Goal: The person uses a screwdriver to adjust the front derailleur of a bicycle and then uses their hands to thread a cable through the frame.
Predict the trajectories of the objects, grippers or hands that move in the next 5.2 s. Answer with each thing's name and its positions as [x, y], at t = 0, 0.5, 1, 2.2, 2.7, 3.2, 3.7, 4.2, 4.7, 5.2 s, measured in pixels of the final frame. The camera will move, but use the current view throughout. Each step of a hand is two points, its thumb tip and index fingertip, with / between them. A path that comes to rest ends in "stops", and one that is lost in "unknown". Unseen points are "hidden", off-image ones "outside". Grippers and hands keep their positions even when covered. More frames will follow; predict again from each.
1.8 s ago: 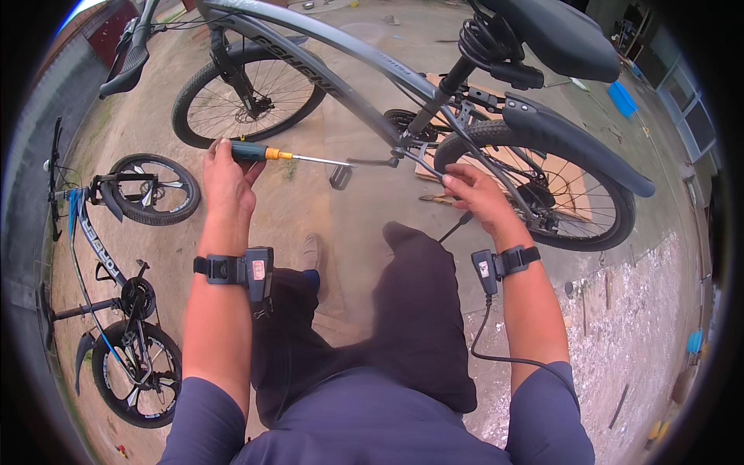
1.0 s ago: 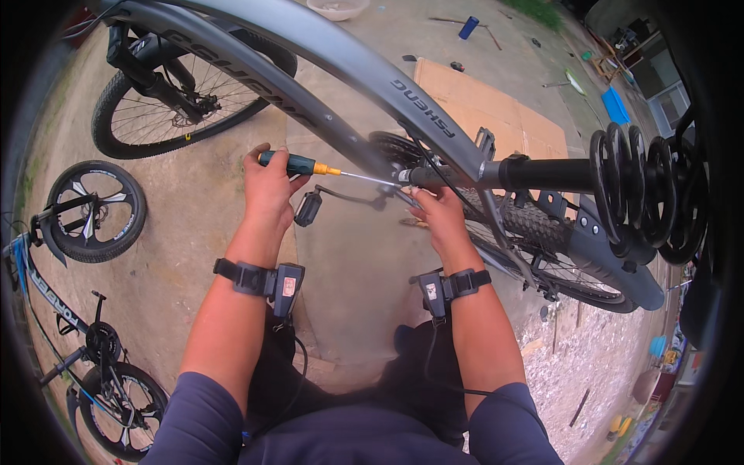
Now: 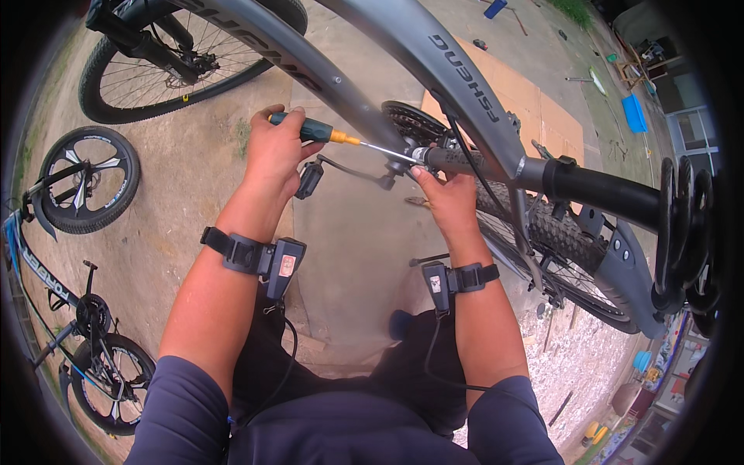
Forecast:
left hand: [302, 108]/[285, 108] [307, 102]/[290, 108] [313, 127]/[299, 119] [320, 154]/[317, 120] [327, 158]/[315, 128] [331, 155]/[317, 127] [335, 155]/[317, 134] [328, 145]/[315, 132] [310, 122]/[300, 107] [305, 105]/[301, 92]
right hand: [416, 171]/[432, 147] [416, 172]/[431, 148] [418, 171]/[432, 150] [430, 183]/[438, 160] [432, 176]/[438, 161] [431, 177]/[441, 156] [430, 178]/[438, 158] [434, 178]/[440, 161] [432, 173]/[439, 155] [439, 173]/[445, 158]

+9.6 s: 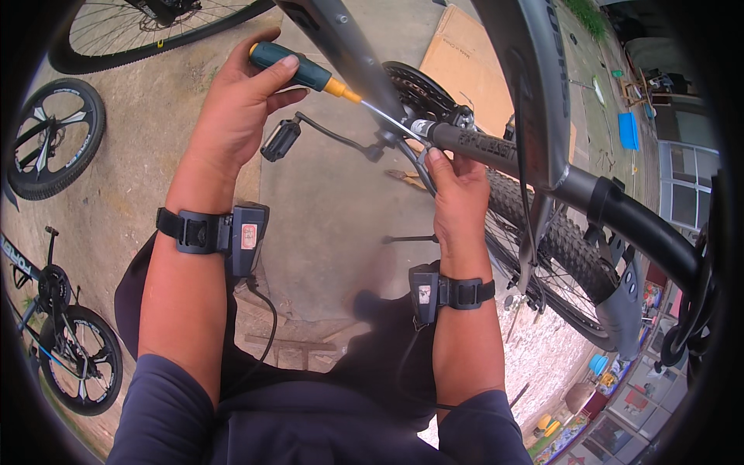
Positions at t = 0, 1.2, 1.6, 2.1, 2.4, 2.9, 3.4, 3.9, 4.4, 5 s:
green and yellow screwdriver: [335, 86] [334, 85] [331, 87] [309, 92] [303, 142] [358, 187] [361, 185] [367, 181] [375, 186] [343, 152]
left hand: [295, 50]/[282, 36] [291, 53]/[277, 38] [290, 53]/[277, 38] [268, 57]/[254, 46] [307, 88]/[298, 62] [417, 139]/[409, 125] [428, 147]/[422, 125] [425, 141]/[421, 119] [435, 148]/[427, 119] [356, 74]/[353, 80]
right hand: [434, 152]/[446, 131] [432, 152]/[444, 128] [432, 149]/[441, 133] [427, 151]/[439, 128] [415, 140]/[433, 123] [415, 135]/[435, 116] [419, 135]/[439, 119] [416, 132]/[433, 116] [428, 137]/[427, 119] [429, 142]/[428, 126]

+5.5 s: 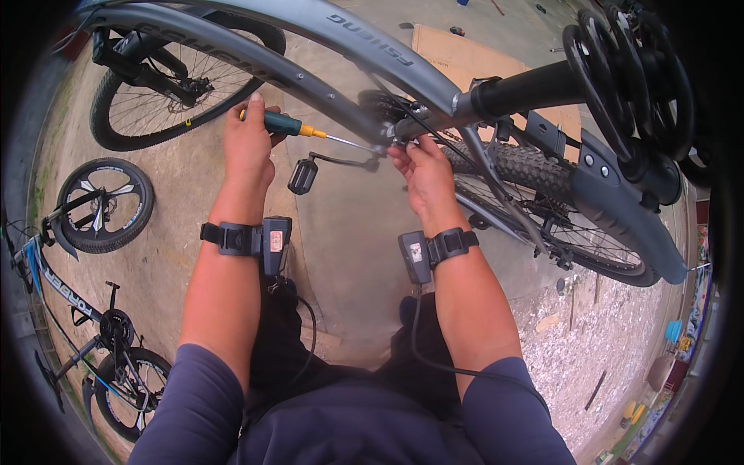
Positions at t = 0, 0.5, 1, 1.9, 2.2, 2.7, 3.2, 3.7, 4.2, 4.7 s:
green and yellow screwdriver: [307, 130] [313, 121] [312, 126] [315, 114] [315, 114] [314, 113] [291, 151] [361, 200] [379, 199] [380, 191]
left hand: [259, 94]/[259, 101] [262, 91]/[265, 99] [262, 100]/[270, 108] [281, 102]/[271, 90] [281, 101]/[270, 89] [277, 89]/[268, 86] [290, 95]/[289, 94] [373, 159]/[367, 163] [401, 182]/[395, 180] [402, 179]/[399, 172]

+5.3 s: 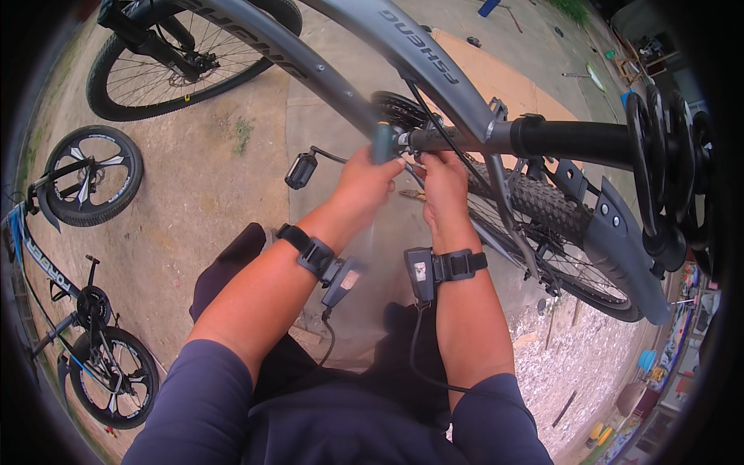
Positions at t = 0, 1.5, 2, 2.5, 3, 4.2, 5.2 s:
green and yellow screwdriver: [379, 174] [385, 157] [379, 164] [372, 174] [371, 173] [372, 173] [375, 166]
left hand: [405, 162]/[394, 155] [409, 148]/[400, 134] [406, 147]/[395, 139] [400, 147]/[389, 139] [398, 146]/[387, 139] [397, 149]/[387, 139] [401, 143]/[389, 135]
right hand: [425, 152]/[420, 138] [423, 152]/[422, 144] [416, 155]/[420, 142] [415, 157]/[414, 144] [415, 159]/[409, 146] [412, 159]/[407, 150] [413, 151]/[414, 134]

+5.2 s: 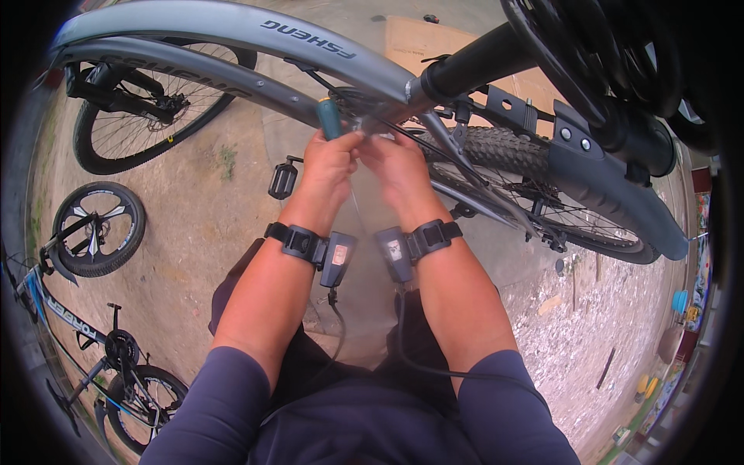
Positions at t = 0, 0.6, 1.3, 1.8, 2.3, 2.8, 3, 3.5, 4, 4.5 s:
green and yellow screwdriver: [342, 160] [346, 144] [341, 155] [328, 162] stops
left hand: [361, 132]/[349, 127] [365, 132]/[363, 121] [360, 129]/[357, 120] [348, 133]/[344, 121] stops

